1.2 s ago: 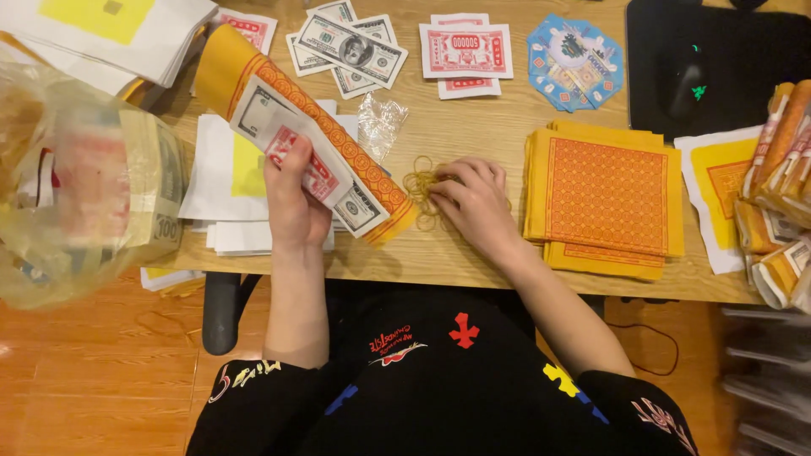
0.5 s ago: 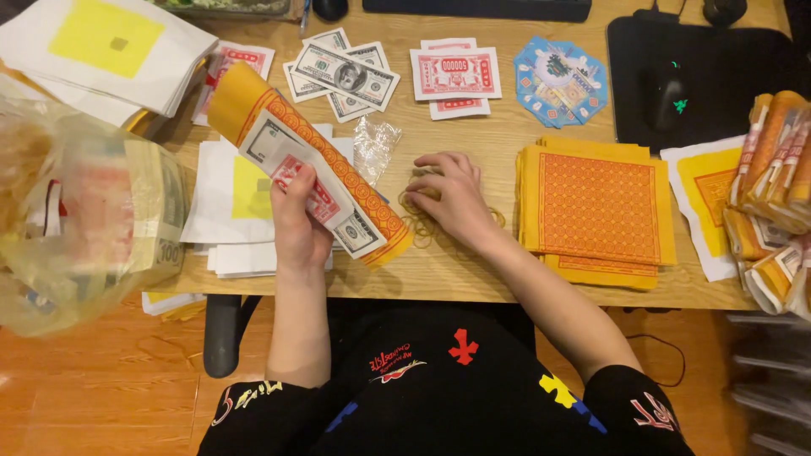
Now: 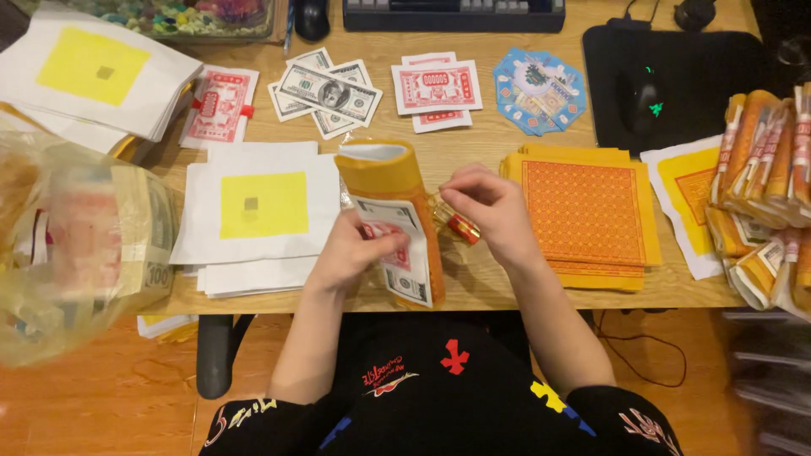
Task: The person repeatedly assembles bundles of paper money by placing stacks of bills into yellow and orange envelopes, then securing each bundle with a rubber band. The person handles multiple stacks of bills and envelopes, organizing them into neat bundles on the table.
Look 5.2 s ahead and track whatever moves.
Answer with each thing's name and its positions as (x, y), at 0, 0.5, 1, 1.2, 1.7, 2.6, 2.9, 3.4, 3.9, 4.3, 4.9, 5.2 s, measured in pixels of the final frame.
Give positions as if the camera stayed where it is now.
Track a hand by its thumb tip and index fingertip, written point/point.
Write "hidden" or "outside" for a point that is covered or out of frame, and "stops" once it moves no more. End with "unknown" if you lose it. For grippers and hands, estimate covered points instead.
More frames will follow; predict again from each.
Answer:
yellow-orange paper bundle with banknotes: (390, 228) (415, 234) (415, 228) (415, 228) (414, 225) (444, 192) (452, 162) (439, 134) (486, 181) (542, 139) (479, 142) (481, 154)
thin yellow rubber band: (437, 201) (452, 204) hidden hidden hidden hidden (472, 222) (481, 177) (481, 170) (482, 163) (482, 154) (481, 164)
left hand: (411, 239)/(406, 218) (439, 244)/(431, 228) (435, 234)/(422, 223) (440, 236)/(423, 226) (435, 235)/(426, 222) (454, 223)/(448, 194) (457, 210)/(439, 210) (477, 188)/(469, 196) (391, 184)/(441, 147) (422, 146)/(442, 133) (457, 123)/(476, 128) (456, 124)/(478, 134)
right hand: (442, 196)/(441, 187) (454, 209)/(451, 204) (455, 207)/(454, 204) (456, 205)/(452, 213) (503, 212)/(479, 211) (446, 212)/(483, 130) (457, 175)/(521, 112) (460, 155)/(487, 114) (472, 174)/(500, 166) (521, 151)/(565, 129) (518, 151)/(513, 136) (501, 153)/(509, 157)

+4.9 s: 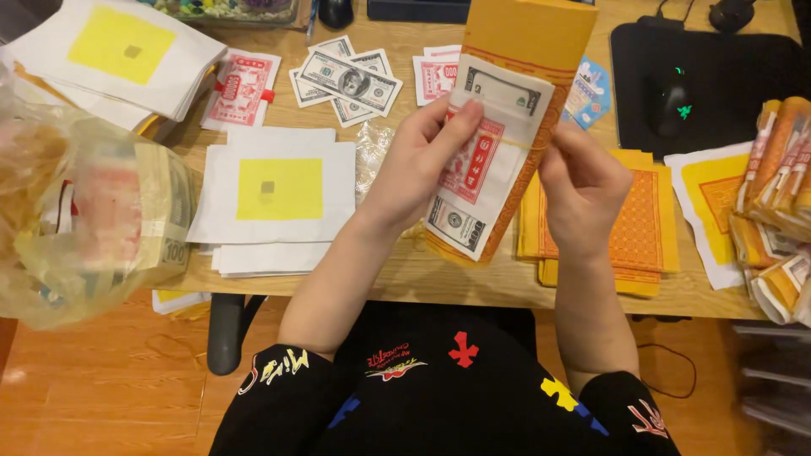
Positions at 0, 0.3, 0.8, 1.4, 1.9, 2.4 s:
yellow-orange paper bundle with banknotes: (504, 130) (506, 142) (518, 122) (565, 125) (461, 114) (588, 175)
thin yellow rubber band: (507, 143) (506, 152) (495, 146) (540, 147) hidden hidden
left hand: (485, 107)/(504, 114) (483, 109)/(504, 121) (492, 109)/(501, 119) (501, 156)/(504, 109) (450, 151)/(440, 139) (477, 169)/(476, 131)
right hand: (544, 142)/(539, 126) (526, 143)/(534, 147) (525, 143)/(534, 101) (582, 102)/(580, 95) (480, 193)/(492, 176) (624, 232)/(622, 210)

